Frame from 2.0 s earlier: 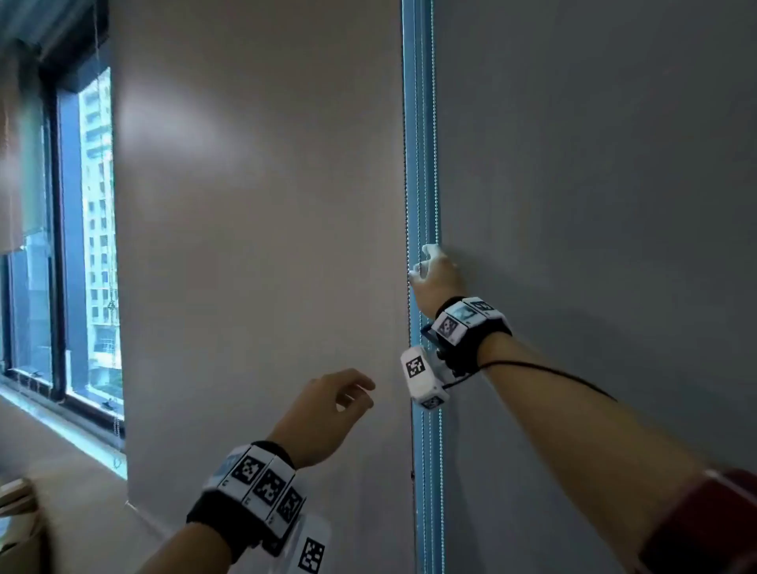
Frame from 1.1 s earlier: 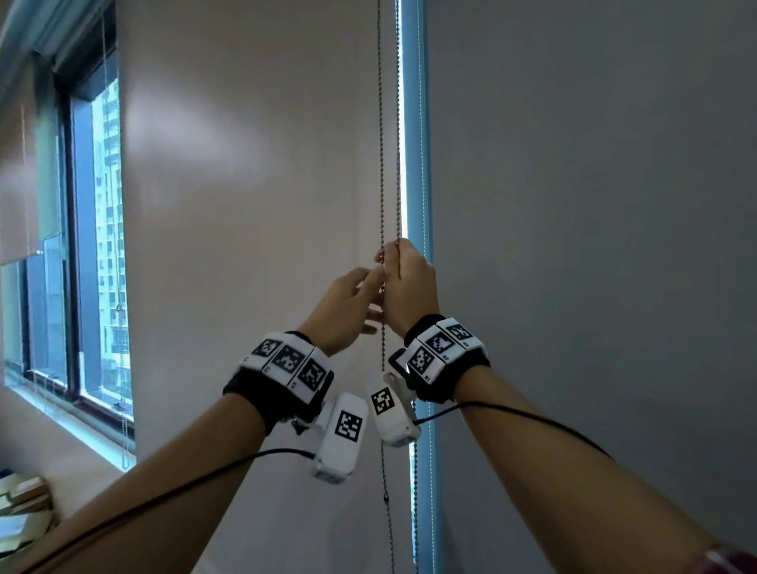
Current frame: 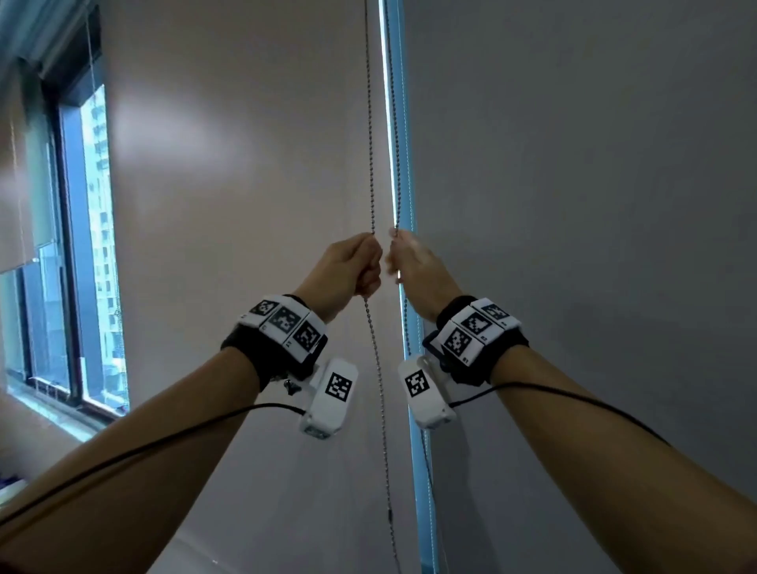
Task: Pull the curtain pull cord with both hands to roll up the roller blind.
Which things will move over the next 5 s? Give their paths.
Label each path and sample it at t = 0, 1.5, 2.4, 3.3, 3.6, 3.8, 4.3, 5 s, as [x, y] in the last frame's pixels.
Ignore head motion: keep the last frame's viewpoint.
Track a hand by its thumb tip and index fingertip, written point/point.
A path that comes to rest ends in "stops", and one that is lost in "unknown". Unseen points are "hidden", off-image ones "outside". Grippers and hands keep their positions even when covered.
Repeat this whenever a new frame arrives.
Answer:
bead chain pull cord: [373, 254] [392, 213] [379, 233] [355, 242] [369, 178] [374, 146] [340, 110] [349, 63]
beige roller blind: [251, 272] [247, 193] [234, 110] [223, 37] outside outside outside outside
left hand: [373, 237]/[373, 263] [405, 325]/[402, 352] [385, 243]/[390, 262] [361, 148]/[376, 161] [378, 192]/[382, 218] [381, 234]/[385, 248] [328, 1]/[357, 27] [368, 166]/[377, 173]
right hand: [393, 237]/[380, 254] [382, 126]/[366, 146] [402, 245]/[368, 254] [357, 315]/[362, 348] [387, 144]/[347, 154] [368, 74]/[347, 88] [334, 193]/[341, 229] [343, 23]/[321, 37]

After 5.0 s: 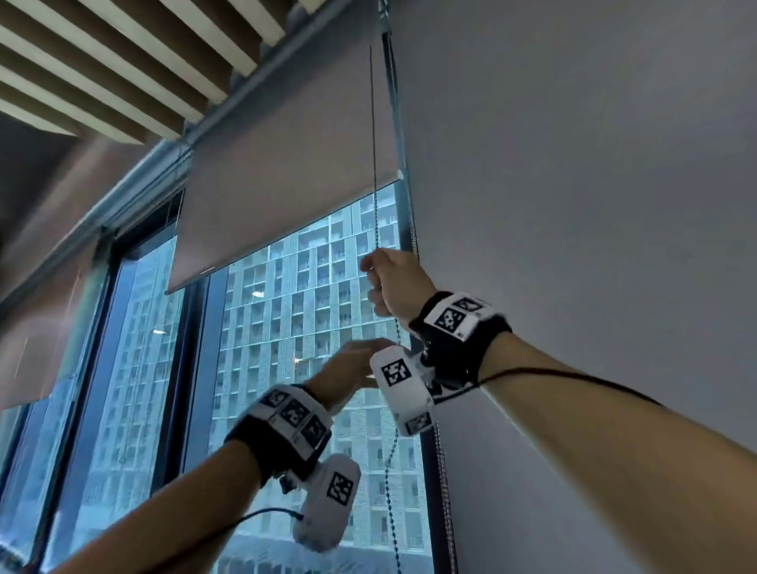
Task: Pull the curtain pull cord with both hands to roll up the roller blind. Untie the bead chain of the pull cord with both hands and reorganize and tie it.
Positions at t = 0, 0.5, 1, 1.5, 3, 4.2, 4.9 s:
bead chain pull cord: [381, 284] [376, 291] [398, 265] [369, 270] [373, 309] [385, 444] [394, 457]
beige roller blind: [290, 154] [298, 122] [292, 98] [295, 79] [293, 100] [293, 100] hidden
left hand: [395, 355]/[403, 362] [384, 233]/[403, 233] [407, 315]/[411, 331] [377, 197]/[390, 215] [380, 310]/[400, 316] [399, 505]/[386, 544] [411, 463]/[377, 489]
right hand: [377, 259]/[363, 272] [373, 369]/[361, 389] [395, 210]/[375, 213] [369, 307]/[364, 344] [414, 281]/[414, 287] [375, 448]/[376, 464] [415, 446]/[432, 468]

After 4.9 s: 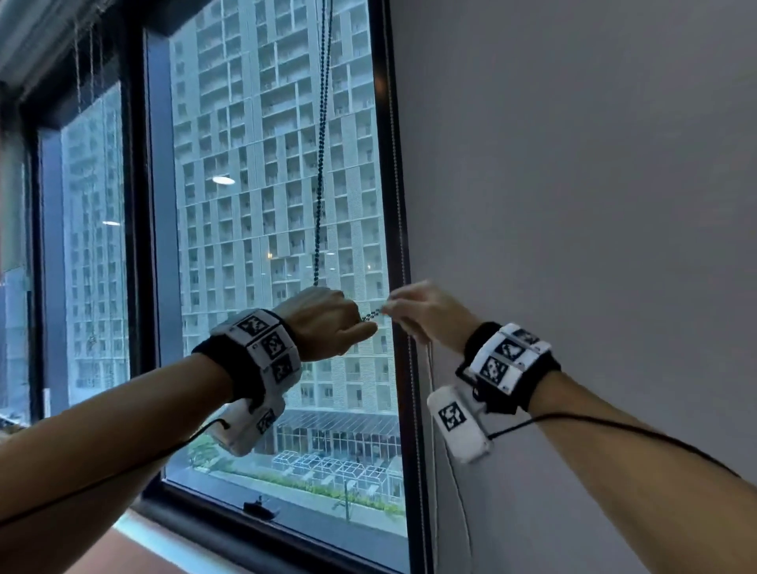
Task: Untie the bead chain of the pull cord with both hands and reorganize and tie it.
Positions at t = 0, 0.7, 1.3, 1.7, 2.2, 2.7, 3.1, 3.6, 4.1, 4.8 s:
bead chain pull cord: [361, 317] [365, 262] [371, 266] [364, 254] [367, 244] [360, 255] [363, 256] [366, 257] [372, 268] [366, 270]
left hand: [378, 323]/[343, 348] [361, 274]/[411, 223] [377, 286]/[404, 211] [373, 288]/[391, 199] [374, 285]/[388, 209] [369, 263]/[395, 248] [369, 251]/[389, 251] [372, 253]/[394, 243] [369, 258]/[390, 241] [365, 263]/[388, 234]
right hand: [383, 307]/[399, 326] [369, 321]/[382, 337] [395, 259]/[386, 280] [369, 261]/[353, 261] [368, 254]/[361, 274] [368, 268]/[360, 267] [359, 259]/[356, 253] [360, 267]/[368, 266] [395, 267]/[387, 269] [371, 272]/[375, 274]

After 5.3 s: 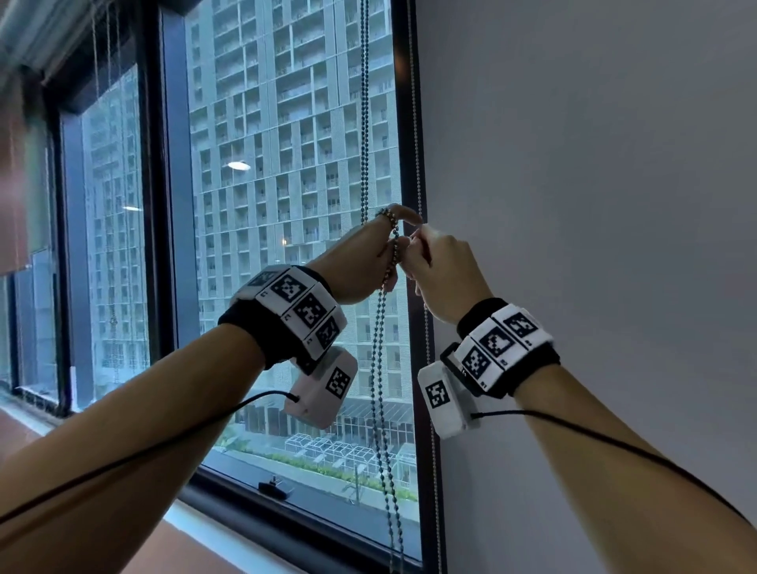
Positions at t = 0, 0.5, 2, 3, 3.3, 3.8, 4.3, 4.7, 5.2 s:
bead chain pull cord: [392, 254] [404, 256] [377, 254] [375, 272] [380, 280] [370, 281] [358, 289] [364, 291] [392, 370]
left hand: [397, 236]/[419, 222] [410, 247]/[429, 220] [386, 251]/[393, 274] [383, 267]/[392, 277] [389, 267]/[403, 276] [376, 280]/[395, 273] [380, 293]/[384, 264] [377, 307]/[359, 250] [393, 373]/[390, 330]
right hand: [409, 236]/[409, 257] [431, 244]/[446, 236] [459, 195]/[431, 193] [400, 313]/[391, 390] [373, 302]/[373, 286] [369, 307]/[375, 339] [369, 307]/[377, 340] [378, 319]/[391, 354] [380, 411]/[398, 445]

